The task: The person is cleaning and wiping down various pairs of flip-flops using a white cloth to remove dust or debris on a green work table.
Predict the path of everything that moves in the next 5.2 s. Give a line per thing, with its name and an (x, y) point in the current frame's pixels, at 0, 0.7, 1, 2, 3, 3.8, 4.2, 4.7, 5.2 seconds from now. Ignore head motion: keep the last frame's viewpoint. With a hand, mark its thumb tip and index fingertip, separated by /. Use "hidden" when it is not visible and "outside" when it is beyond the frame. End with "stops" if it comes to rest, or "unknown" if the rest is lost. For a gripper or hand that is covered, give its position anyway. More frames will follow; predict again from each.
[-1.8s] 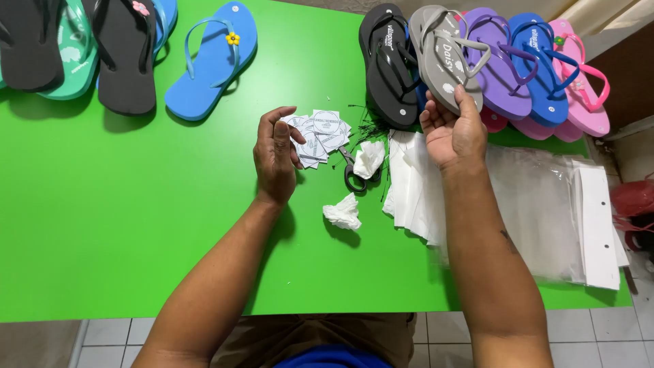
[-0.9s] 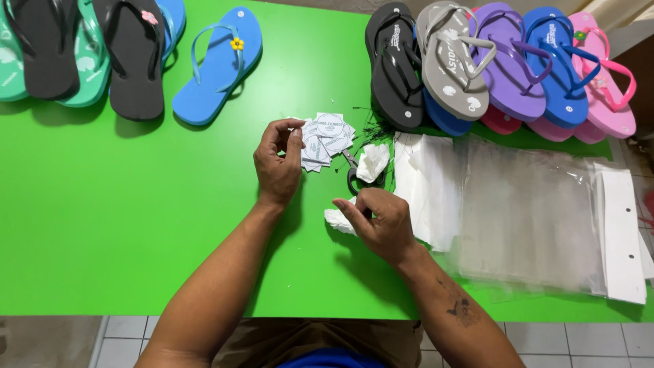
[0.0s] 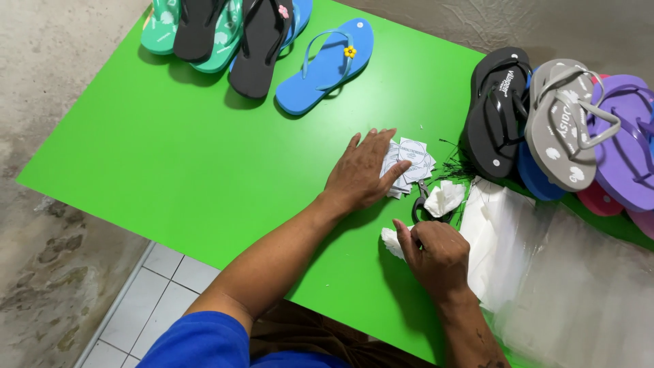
black flip-flop with pink flower: (261, 39) (261, 39) (261, 39) (242, 58) (196, 48) stops
light blue flip-flop with pale blue flower: (299, 16) (299, 16) (299, 16) (299, 16) (299, 16) (292, 51) (308, 95) (294, 100) (318, 63)
light blue flip-flop with yellow flower: (327, 66) (327, 66) (327, 66) (327, 66) (327, 66) (337, 82) (349, 107) stops
left hand: (411, 164)/(393, 132) (400, 145)/(392, 130) (377, 132)/(373, 116) (223, 102)/(212, 97) (289, 82)/(276, 73) (317, 70)/(305, 70) (313, 101)/(277, 87) (293, 122)/(273, 116) (311, 84)/(321, 87)
right hand: (396, 224)/(417, 250) (396, 221)/(415, 247) (399, 222)/(418, 248) (403, 222)/(421, 250) (392, 231)/(407, 252) (399, 223)/(415, 245) (408, 221)/(428, 250) (371, 247)/(389, 273) (462, 220)/(453, 215)

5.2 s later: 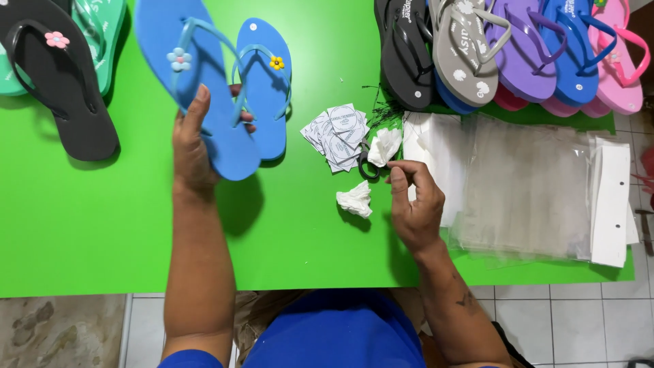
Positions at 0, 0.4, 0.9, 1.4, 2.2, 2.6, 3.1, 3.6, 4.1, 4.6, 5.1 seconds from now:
light blue flip-flop with pale blue flower: (199, 77) (291, 101) (302, 111) (307, 119) (360, 117) (361, 122) (366, 133) (367, 126) (371, 130) (363, 103) (329, 71)
crumpled white tissue: (384, 147) (384, 147) (384, 147) (392, 128) (371, 80) (402, 74) (373, 88) (403, 81) (414, 64) (458, 49) (337, 164)
left hand: (206, 89)/(220, 83) (259, 99)/(311, 104) (299, 120)/(328, 113) (287, 108)/(330, 106) (381, 127)/(376, 113) (385, 130)/(377, 116) (391, 153)/(394, 130) (389, 141)/(391, 122) (391, 153)/(393, 122) (341, 70)/(379, 94) (294, 56)/(344, 60)
right hand: (398, 169)/(390, 166) (352, 207)/(351, 197) (362, 176)/(380, 155) (406, 137)/(404, 126) (367, 99)/(379, 82) (395, 78)/(404, 70) (375, 90)/(385, 88) (395, 84)/(413, 84) (406, 68)/(425, 67) (446, 49)/(471, 61) (343, 168)/(350, 162)

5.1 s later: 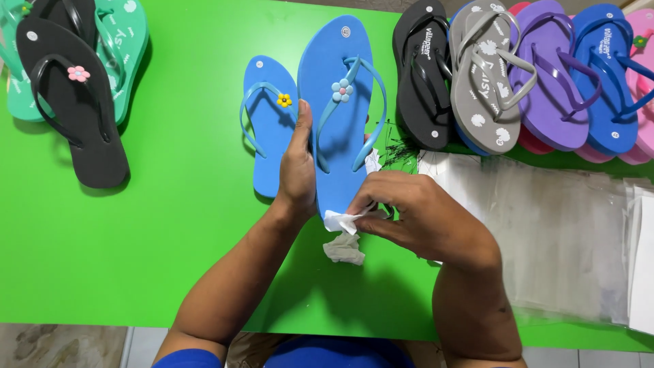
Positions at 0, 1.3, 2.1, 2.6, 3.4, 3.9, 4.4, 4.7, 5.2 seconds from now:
light blue flip-flop with pale blue flower: (338, 123) (377, 144) (358, 132) (369, 142) (408, 182) (369, 141) (391, 162) (305, 108) (265, 109)
crumpled white tissue: (342, 221) (403, 122) (427, 132) (392, 132) (466, 108) (393, 156) (492, 99) (398, 147) (352, 153)
left hand: (304, 104)/(356, 107) (343, 135)/(383, 132) (352, 138)/(361, 126) (358, 147)/(361, 124) (399, 183)/(414, 168) (359, 146)/(362, 128) (386, 167)/(394, 155) (304, 124)/(329, 107) (274, 132)/(299, 108)
right hand: (349, 225)/(356, 220) (404, 128)/(413, 129) (417, 137)/(442, 138) (386, 133)/(400, 130) (454, 109)/(478, 112) (390, 165)/(403, 165) (480, 97)/(503, 108) (386, 161)/(407, 154) (349, 158)/(366, 163)

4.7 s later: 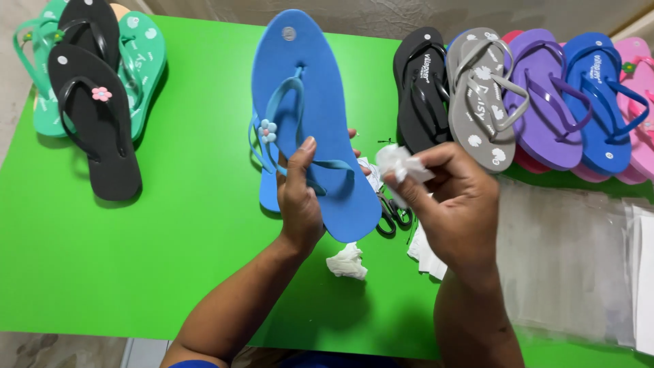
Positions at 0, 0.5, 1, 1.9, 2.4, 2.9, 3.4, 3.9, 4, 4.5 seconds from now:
light blue flip-flop with pale blue flower: (312, 128) (275, 128) (277, 128) (376, 171) (383, 167) (393, 197) (391, 191) (395, 206) (395, 205) (397, 195)
crumpled white tissue: (400, 165) (356, 170) (353, 174) (423, 154) (402, 171) (470, 125) (492, 136) (412, 158) (434, 143) (489, 129)
left hand: (311, 143)/(334, 126) (283, 150)/(306, 127) (283, 142)/(310, 124) (366, 165)/(364, 135) (380, 177)/(368, 125) (395, 207)/(402, 175) (402, 201)/(394, 158) (408, 222)/(415, 178) (411, 223)/(415, 175) (409, 212)/(409, 166)
right hand: (388, 178)/(408, 172) (353, 174)/(369, 179) (343, 185)/(363, 181) (415, 163)/(428, 158) (399, 180)/(409, 174) (464, 123)/(479, 128) (473, 148)/(507, 138) (412, 162)/(426, 160) (425, 147)/(445, 151) (476, 126)/(499, 151)

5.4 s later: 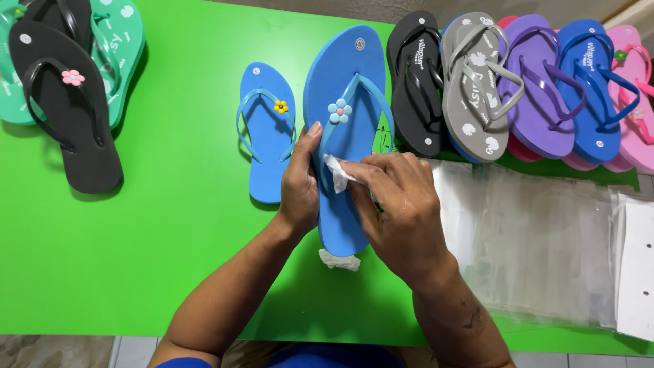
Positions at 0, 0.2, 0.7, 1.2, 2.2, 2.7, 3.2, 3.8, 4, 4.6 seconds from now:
light blue flip-flop with pale blue flower: (345, 141) (329, 126) (293, 110) (284, 112) (356, 169) (299, 125) (328, 136) (336, 129) (317, 115) (248, 100)
crumpled white tissue: (339, 174) (331, 192) (328, 229) (326, 224) (357, 162) (298, 219) (465, 115) (397, 131) (370, 146) (367, 192)
left hand: (316, 126)/(342, 114) (303, 115)/(340, 108) (269, 98)/(313, 93) (253, 97)/(298, 88) (355, 142)/(357, 108) (318, 106)/(301, 84) (330, 132)/(369, 123) (319, 119)/(329, 104) (300, 111)/(311, 96) (231, 90)/(245, 68)
right hand: (354, 175)/(343, 165) (342, 195)/(334, 183) (349, 230)/(327, 222) (345, 229)/(325, 221) (382, 166)/(363, 153) (318, 222)/(300, 212) (465, 126)/(477, 126) (381, 145)/(395, 132) (357, 161)/(368, 150) (369, 198)/(366, 187)

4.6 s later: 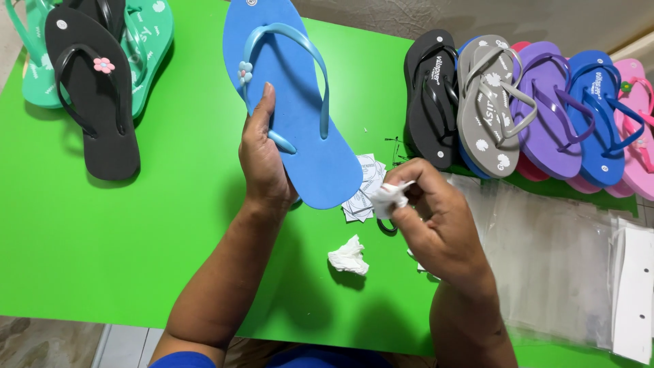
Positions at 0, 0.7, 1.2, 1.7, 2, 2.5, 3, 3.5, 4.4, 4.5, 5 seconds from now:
light blue flip-flop with pale blue flower: (289, 100) (420, 185) (413, 196) (249, 187) (224, 197) stops
light blue flip-flop with yellow flower: (286, 130) (286, 130) (286, 130) (286, 130) (286, 130) (286, 130) (319, 148) (392, 216) (375, 218) (374, 221) (370, 237)
crumpled white tissue: (389, 197) (517, 164) (508, 181) (437, 225) (423, 227) (404, 230) (416, 233) (435, 240) (467, 201) (476, 197) (385, 214)
left hand: (266, 90)/(277, 70) (406, 187)/(413, 178) (409, 187)/(404, 167) (250, 166)/(216, 132) (230, 178)/(187, 147) (278, 133)/(251, 120) (338, 141)/(317, 153) (387, 187)/(383, 173) (380, 199)/(386, 175) (388, 206)/(391, 184) (401, 243)/(410, 209)
right hand: (391, 203)/(389, 193) (490, 141)/(500, 178) (485, 163)/(479, 177) (416, 212)/(418, 201) (401, 216)/(403, 208) (377, 227)/(389, 214) (390, 226)/(405, 206) (428, 219)/(413, 230) (462, 206)/(476, 191) (473, 202)/(487, 188) (388, 214)/(390, 207)

